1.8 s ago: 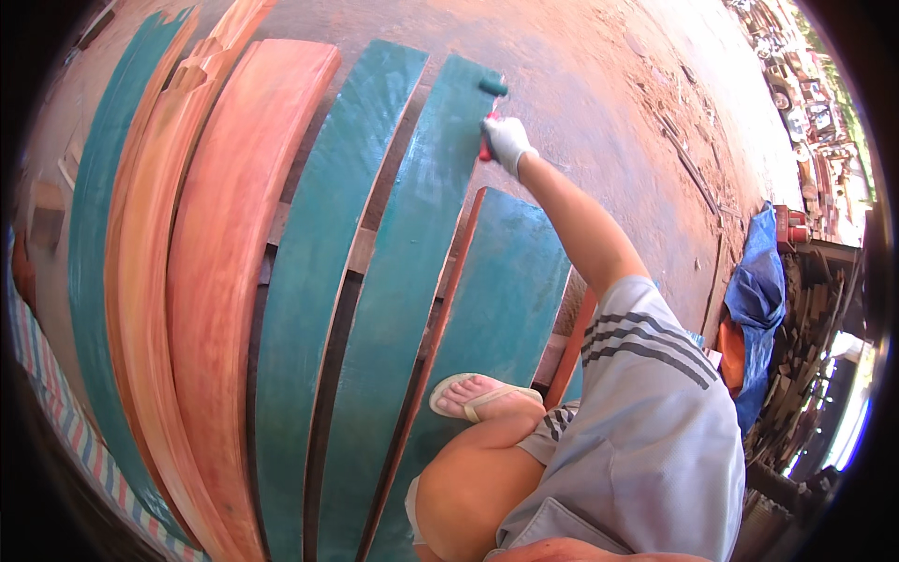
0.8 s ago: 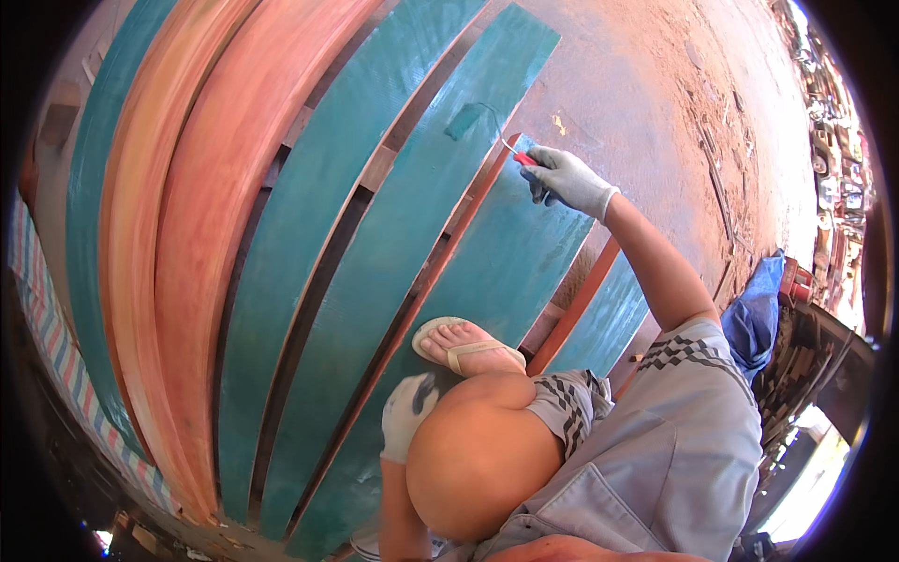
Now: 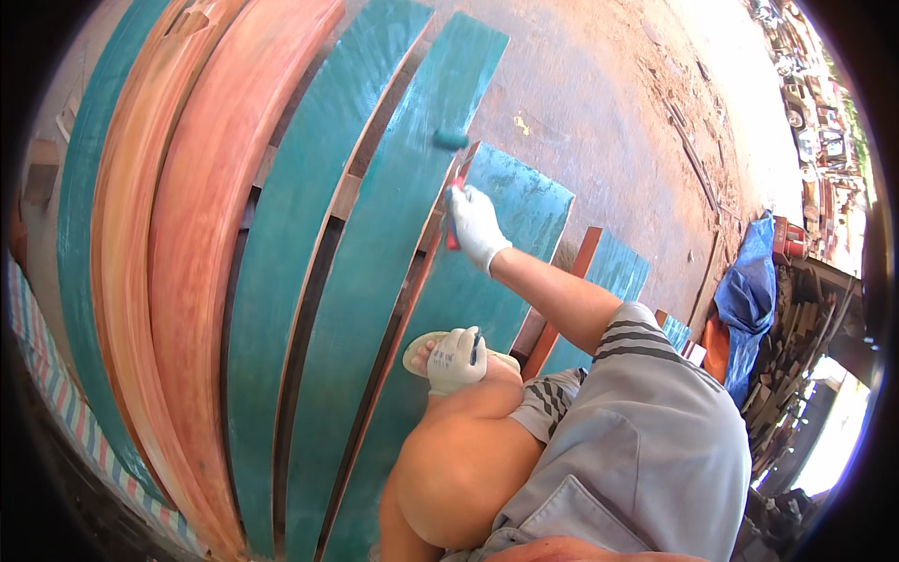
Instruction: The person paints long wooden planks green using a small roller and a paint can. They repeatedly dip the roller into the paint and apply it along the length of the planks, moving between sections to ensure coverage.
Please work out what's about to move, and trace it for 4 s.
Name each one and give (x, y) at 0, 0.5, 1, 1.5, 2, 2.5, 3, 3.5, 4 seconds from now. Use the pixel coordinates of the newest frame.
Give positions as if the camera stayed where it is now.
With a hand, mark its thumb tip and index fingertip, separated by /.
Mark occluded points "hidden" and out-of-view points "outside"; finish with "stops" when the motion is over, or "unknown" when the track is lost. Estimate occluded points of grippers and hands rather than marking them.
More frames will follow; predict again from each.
small paint roller with red handle: (458, 180) (440, 212) (433, 259) (426, 295) (417, 318) (402, 280) (415, 256) (530, 148) (510, 289)
left hand: (475, 339)/(472, 330) (473, 344)/(467, 328) (475, 343)/(471, 335) (478, 342)/(471, 333) (479, 338)/(474, 332) (486, 329)/(481, 325) (485, 330)/(480, 330) (491, 336)/(485, 336) (441, 370)/(433, 363)
right hand: (450, 184)/(448, 200) (439, 208)/(439, 230) (429, 264)/(433, 282) (422, 305)/(426, 312) (414, 330)/(426, 344) (409, 271)/(419, 264) (426, 249)/(434, 238) (522, 165)/(527, 171) (504, 312)/(509, 305)

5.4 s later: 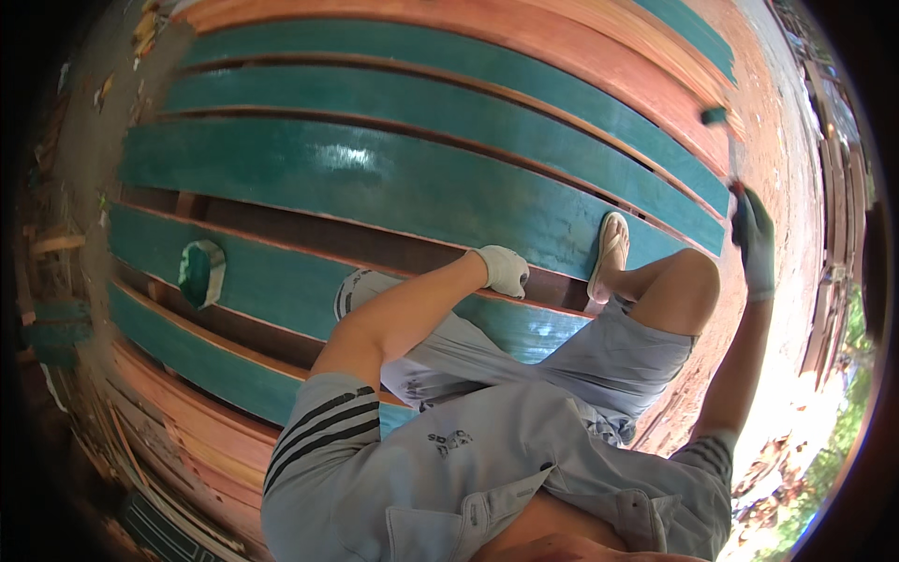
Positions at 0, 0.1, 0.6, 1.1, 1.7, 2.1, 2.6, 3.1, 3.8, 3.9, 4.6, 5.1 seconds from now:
small paint roller with red handle: (735, 176) (650, 126) (310, 183) (371, 202) (370, 202) (309, 156) (369, 181) (386, 198) (463, 219) (488, 228) (258, 175) (340, 184)
left hand: (519, 299)/(516, 288) (521, 305)/(520, 294) (557, 318)/(560, 306) (577, 305)/(579, 288) (592, 304)/(594, 283) (568, 294)/(563, 276) (578, 283)/(574, 264) (609, 283)/(612, 263) (612, 297)/(618, 278) (611, 298)/(617, 279) (573, 271)/(575, 251) (588, 260)/(588, 233)
right hand: (739, 202)/(727, 191) (669, 145)/(660, 141) (320, 186)/(332, 184) (376, 206)/(388, 202) (377, 207)/(390, 204) (323, 149)/(330, 145) (376, 185)/(383, 179) (396, 204)/(400, 195) (474, 228)/(471, 217) (496, 236)/(494, 225) (269, 172)/(279, 171) (347, 184)/(358, 182)

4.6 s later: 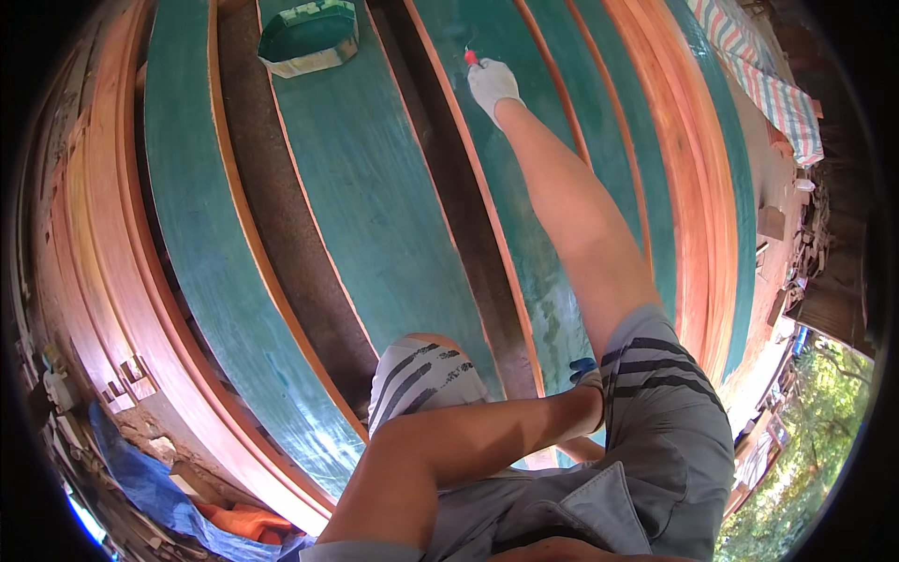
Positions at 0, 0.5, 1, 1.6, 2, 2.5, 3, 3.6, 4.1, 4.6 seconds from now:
small paint roller with red handle: (469, 55) (515, 160) (545, 286) (546, 313) (544, 311) (547, 360) (527, 259) (550, 361) (548, 388) (551, 414)
left hand: (588, 423)/(594, 408) (600, 424)/(611, 404) (562, 476)/(575, 467) (522, 485)/(525, 472) (534, 497)/(532, 487) (527, 497)/(524, 486) (523, 500)/(520, 490) (518, 506)/(515, 497) (537, 492)/(541, 482) (560, 423)/(580, 400)
right hand: (484, 68)/(482, 78) (523, 170)/(525, 178) (551, 302)/(552, 299) (554, 332)/(554, 329) (550, 331)/(552, 326) (548, 376)/(553, 368) (528, 281)/(530, 279) (552, 378)/(555, 374) (550, 404)/(555, 394) (549, 427)/(556, 417)

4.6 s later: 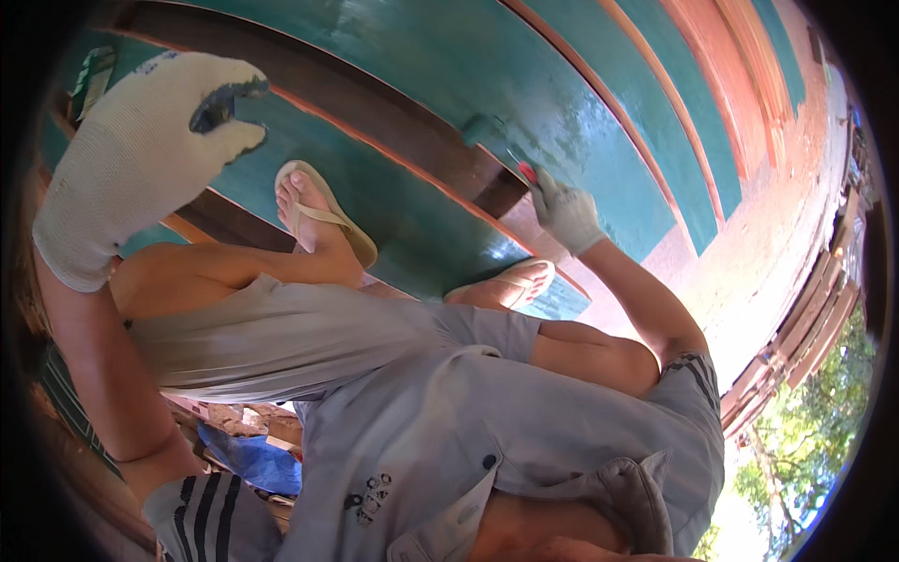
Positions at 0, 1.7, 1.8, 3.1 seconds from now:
small paint roller with red handle: (523, 167) (603, 263) (605, 261) (633, 297)
left hand: (229, 127)/(237, 74) (333, 91)/(373, 59) (340, 90)/(378, 59) (441, 107)/(459, 88)
right hand: (531, 188)/(536, 171) (610, 283)/(616, 267) (612, 282)/(617, 267) (637, 309)/(640, 297)

